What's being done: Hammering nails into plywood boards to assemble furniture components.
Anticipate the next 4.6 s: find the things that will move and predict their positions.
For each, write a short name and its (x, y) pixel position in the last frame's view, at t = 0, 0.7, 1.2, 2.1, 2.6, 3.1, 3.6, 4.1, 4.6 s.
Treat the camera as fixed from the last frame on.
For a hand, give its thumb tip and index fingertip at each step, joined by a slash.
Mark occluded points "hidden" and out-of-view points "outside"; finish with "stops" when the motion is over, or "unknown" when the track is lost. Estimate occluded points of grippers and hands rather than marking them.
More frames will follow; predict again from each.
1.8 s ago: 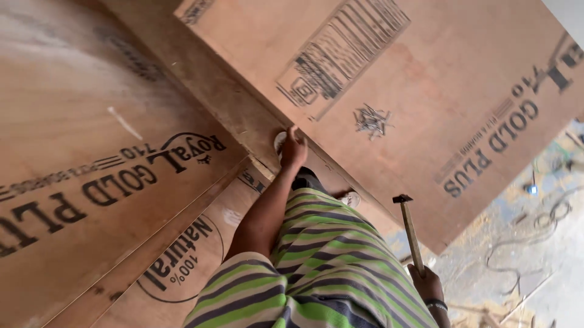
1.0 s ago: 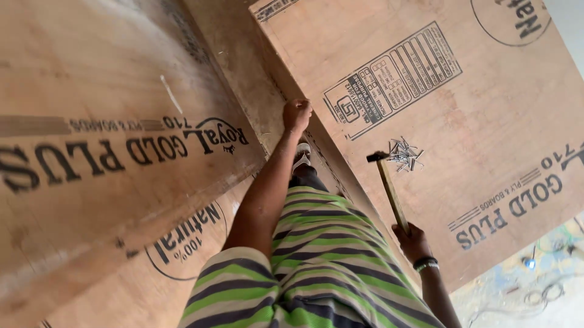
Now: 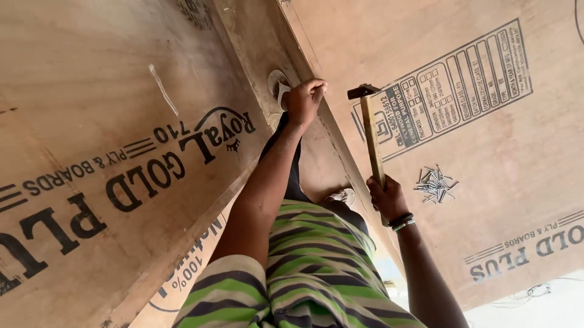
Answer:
wooden-handled hammer: (370, 133) (348, 125) (351, 127) (349, 125) (354, 126) (381, 118) (450, 131) (371, 168) (348, 129)
small steel nail: (325, 85) (324, 88) (326, 90) (322, 98) (322, 98) (322, 98) (322, 98) hidden hidden
left hand: (325, 86)/(325, 82) (326, 89)/(324, 87) (327, 91)/(326, 88) (335, 114)/(322, 102) (343, 118)/(318, 102) (343, 119)/(319, 103) (342, 119)/(319, 103) (339, 117)/(318, 102) (340, 128)/(307, 113)
right hand: (370, 181)/(369, 186) (358, 172)/(360, 168) (359, 175)/(361, 171) (357, 172)/(359, 169) (357, 179)/(357, 173) (362, 170)/(362, 165) (375, 166)/(373, 163) (362, 169)/(360, 164) (364, 160)/(366, 159)

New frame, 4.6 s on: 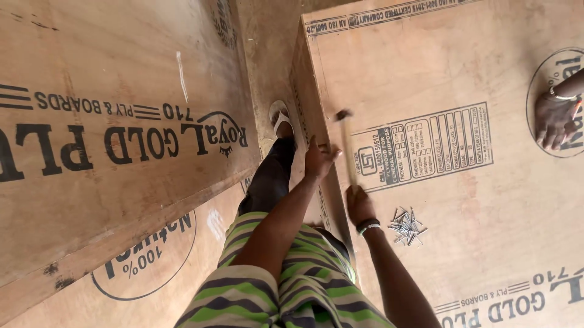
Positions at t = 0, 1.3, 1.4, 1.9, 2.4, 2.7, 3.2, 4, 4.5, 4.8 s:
wooden-handled hammer: (349, 152) (349, 146) (372, 139) (321, 177) (428, 248) (440, 302) (413, 283) (361, 138) (419, 129) (413, 129)
small steel nail: hidden hidden hidden hidden hidden hidden (402, 194) (288, 83) (303, 42) hidden
left hand: (341, 150)/(313, 132) (311, 167)/(297, 155) (310, 167)/(296, 155) (311, 142)/(301, 144) (340, 118)/(315, 121) (402, 198)/(409, 195) (400, 198)/(399, 195) (283, 77)/(284, 79) (299, 42)/(287, 14) (298, 41)/(295, 20)
right hand: (359, 183)/(361, 184) (353, 179)/(358, 179) (360, 175)/(362, 179) (340, 211)/(343, 205) (392, 268)/(390, 268) (400, 305)/(396, 305) (382, 296)/(379, 296) (358, 173)/(356, 173) (393, 160)/(387, 162) (391, 155)/(387, 161)

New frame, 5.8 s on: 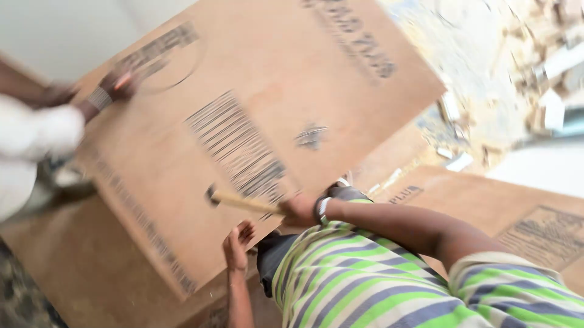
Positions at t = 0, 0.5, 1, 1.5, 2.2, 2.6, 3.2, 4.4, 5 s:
wooden-handled hammer: (248, 204) (314, 190) (335, 197) (321, 201) (297, 222) (275, 246) (217, 256) (236, 223) (234, 223)
left hand: (235, 229)/(242, 225) (306, 175)/(312, 180) (325, 183)/(332, 186) (309, 190)/(319, 192) (190, 285)/(183, 282) (180, 277)/(171, 270) (177, 285)/(179, 283) (181, 268)/(181, 266) (181, 268)/(179, 266)
right hand: (285, 225)/(287, 215) (455, 107)/(469, 103) (471, 116)/(480, 112) (340, 213)/(338, 216) (323, 242)/(317, 235) (307, 257)/(297, 246) (249, 266)/(240, 254) (270, 236)/(264, 231) (267, 236)/(263, 233)

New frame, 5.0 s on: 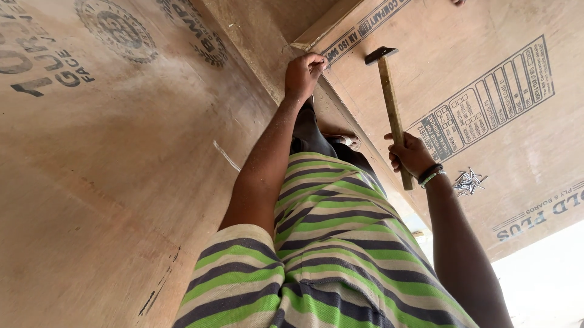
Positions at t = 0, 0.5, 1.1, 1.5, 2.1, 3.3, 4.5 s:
wooden-handled hammer: (391, 108) (393, 109) (358, 101) (352, 109) (358, 99) (364, 105) (380, 82)
left hand: (326, 63)/(325, 60) (327, 65)/(325, 63) (326, 67)/(325, 66) (326, 67)/(324, 64) (326, 69)/(325, 68) (325, 50)/(320, 65) (337, 91)/(323, 91)
right hand: (391, 147)/(386, 140) (393, 148)/(389, 140) (366, 151)/(371, 143) (366, 155)/(366, 146) (364, 155)/(364, 144) (368, 151)/(365, 143) (400, 116)/(389, 124)

